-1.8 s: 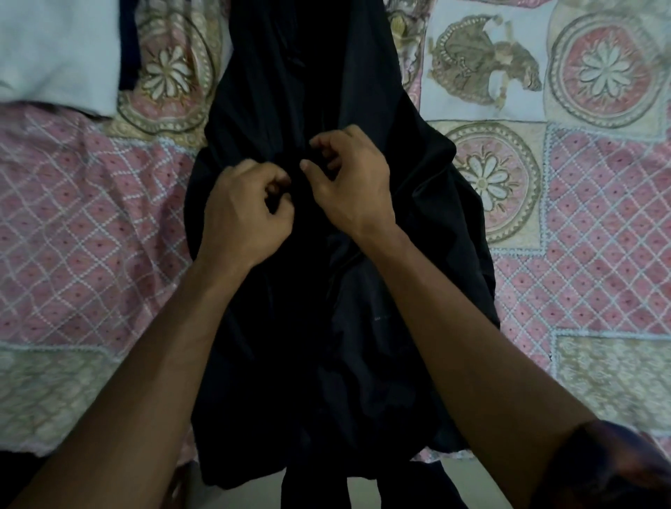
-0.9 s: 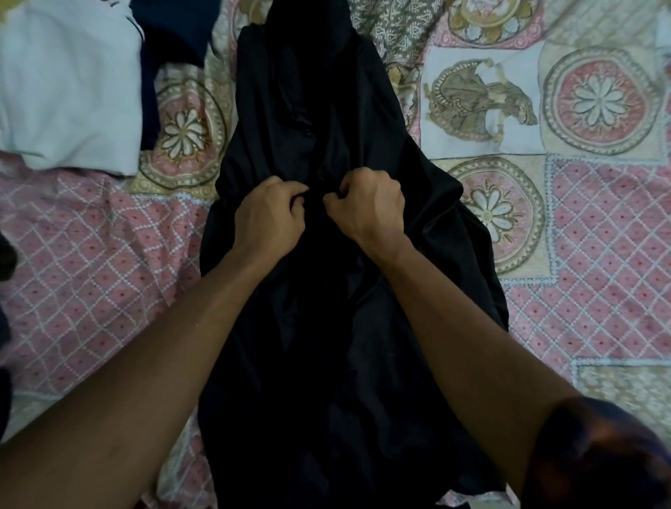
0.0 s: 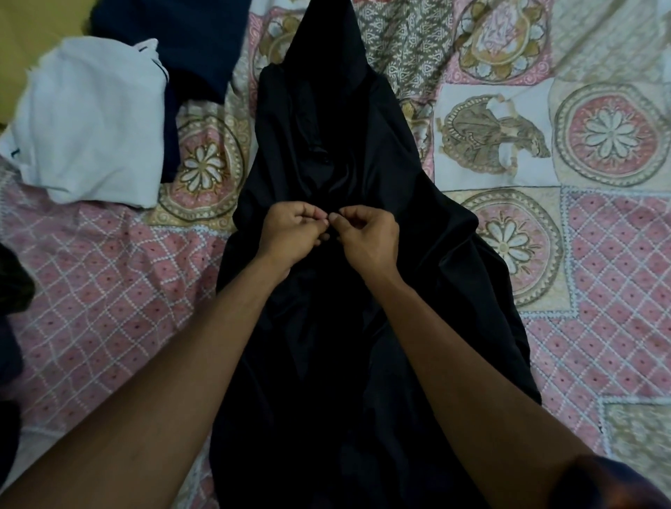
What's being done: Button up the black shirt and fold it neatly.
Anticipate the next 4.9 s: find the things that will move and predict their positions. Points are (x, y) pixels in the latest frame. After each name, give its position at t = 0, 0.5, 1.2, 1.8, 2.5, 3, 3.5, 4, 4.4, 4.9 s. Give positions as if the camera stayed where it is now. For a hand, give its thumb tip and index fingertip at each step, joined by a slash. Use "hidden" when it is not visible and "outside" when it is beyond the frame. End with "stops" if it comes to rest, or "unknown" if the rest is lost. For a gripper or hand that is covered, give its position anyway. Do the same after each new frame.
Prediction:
left hand: (324, 223)/(327, 222) (329, 219)/(329, 215) (325, 220)/(328, 215) (325, 220)/(329, 213) (330, 216)/(322, 212) (325, 214)/(321, 212) stops
right hand: (333, 213)/(336, 216) (337, 218)/(337, 217) (336, 220)/(338, 217) (347, 219)/(335, 218) (331, 222)/(332, 221) stops

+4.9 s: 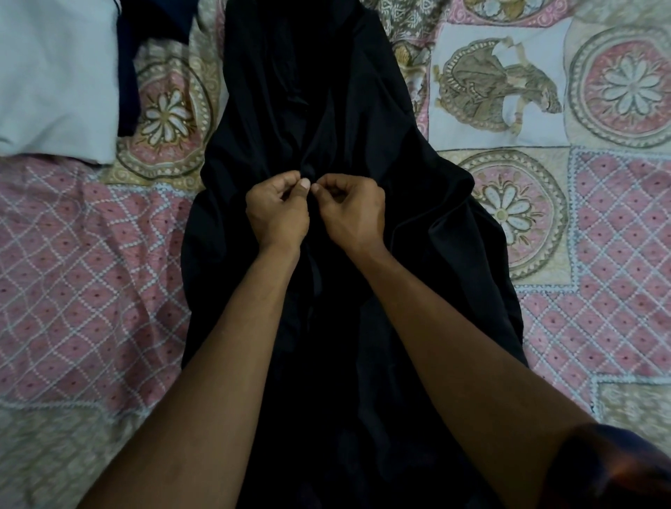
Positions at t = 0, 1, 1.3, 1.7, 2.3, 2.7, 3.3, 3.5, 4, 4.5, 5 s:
left hand: (305, 179)/(296, 171) (305, 181)/(298, 172) (306, 187)/(303, 181) (314, 189)/(307, 178) (312, 188)/(308, 180) (313, 194)/(307, 182) (312, 193)/(307, 183) (309, 191)/(311, 183) (308, 194)/(304, 176) (296, 170)/(286, 163) (297, 117)/(317, 83)
right hand: (315, 184)/(312, 191) (313, 184)/(319, 191) (315, 187)/(318, 196) (322, 181)/(323, 191) (320, 184)/(325, 193) (321, 186)/(322, 198) (323, 186)/(323, 198) (317, 190)/(323, 198) (322, 192)/(319, 198) (334, 178)/(333, 185) (332, 127)/(342, 97)

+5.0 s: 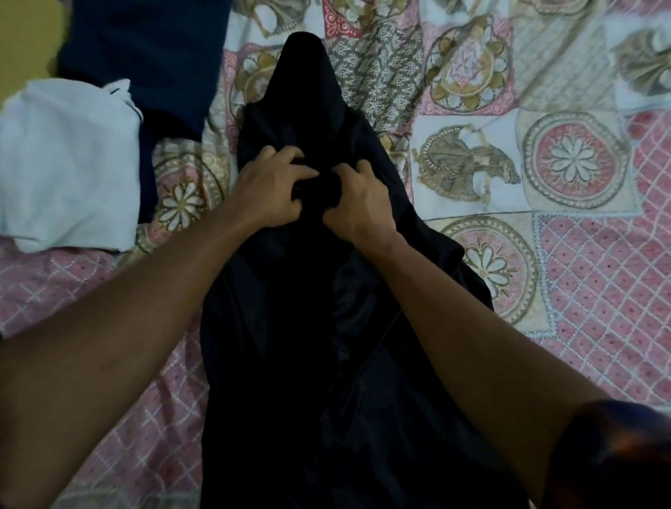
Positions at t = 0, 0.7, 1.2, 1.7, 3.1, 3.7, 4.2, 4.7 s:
black button-up shirt: (330, 310) (330, 298) (324, 296) (324, 292) (321, 281) stops
left hand: (300, 199)/(315, 169) (299, 114)/(306, 111) (289, 176)/(293, 156) (272, 140)/(274, 141) (306, 111)/(271, 95) (298, 157)/(281, 118) (298, 104)/(294, 105) (289, 141)/(299, 122)
right hand: (331, 206)/(337, 179) (366, 169)/(355, 166) (332, 111)/(334, 114) (343, 151)/(356, 130) (313, 141)/(326, 119) (335, 147)/(340, 154) (328, 163)/(323, 160) (335, 151)/(337, 144)

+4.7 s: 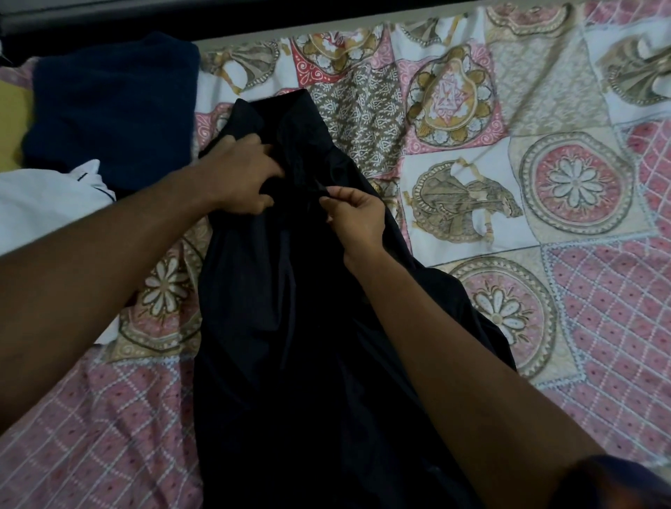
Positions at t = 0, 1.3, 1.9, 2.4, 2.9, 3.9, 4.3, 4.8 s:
left hand: (273, 200)/(281, 178) (296, 222)/(293, 222) (277, 222)/(273, 230) (284, 216)/(278, 227) (290, 220)/(291, 230) (283, 224)/(282, 224) stops
right hand: (322, 204)/(323, 197) (303, 225)/(307, 220) (291, 226)/(300, 219) (299, 223)/(306, 216) (294, 234)/(298, 219) (291, 234)/(294, 225) (290, 237)/(294, 229) (287, 236)/(296, 232)

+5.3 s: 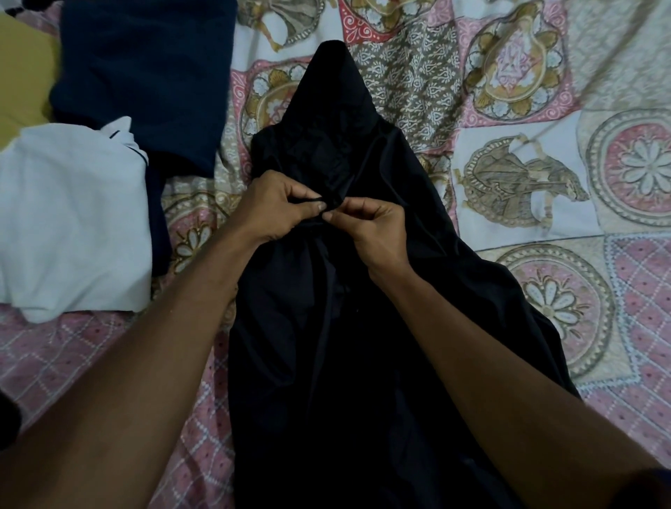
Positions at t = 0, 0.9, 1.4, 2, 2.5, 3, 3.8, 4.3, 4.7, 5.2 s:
left hand: (322, 205)/(325, 196) (320, 222)/(316, 214) (329, 219)/(322, 204) (326, 213)/(324, 206) (325, 211)/(325, 210) (327, 213)/(327, 210) (334, 218)/(331, 216) (332, 219)/(334, 219) (329, 214)/(334, 213) (334, 218)/(334, 217)
right hand: (326, 218)/(332, 220) (327, 217)/(334, 219) (333, 219)/(342, 215) (327, 202)/(333, 216) (345, 216)/(340, 211) (342, 219)/(339, 216) (346, 217)/(339, 224) (345, 218)/(341, 224) (347, 219)/(343, 220) (345, 222)/(340, 231)

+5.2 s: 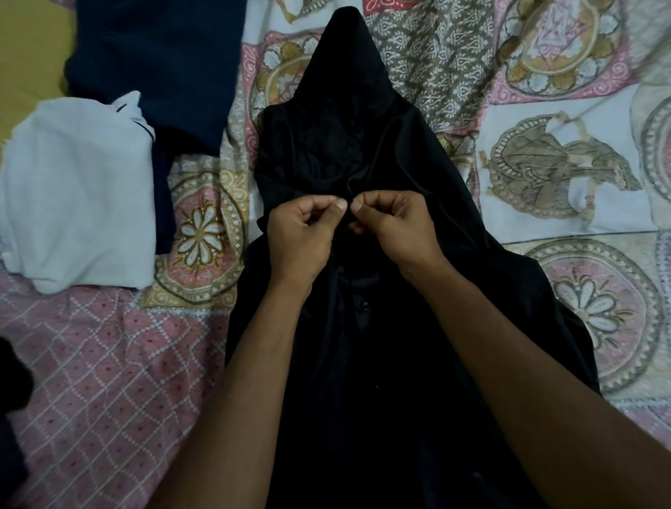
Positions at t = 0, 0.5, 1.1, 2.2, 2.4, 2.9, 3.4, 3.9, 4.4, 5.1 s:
left hand: (342, 201)/(342, 199) (340, 199)/(343, 196) (338, 200)/(343, 201) (339, 201)/(341, 196) (342, 201)/(344, 197) (340, 204)/(344, 202) (338, 203)/(344, 205) (340, 207)/(348, 210) stops
right hand: (354, 206)/(348, 215) (353, 206)/(350, 212) (352, 207)/(352, 205) (345, 211)/(353, 215) (344, 211)/(350, 215) (346, 208)/(349, 217) (350, 211)/(350, 218) (355, 215)/(354, 222) stops

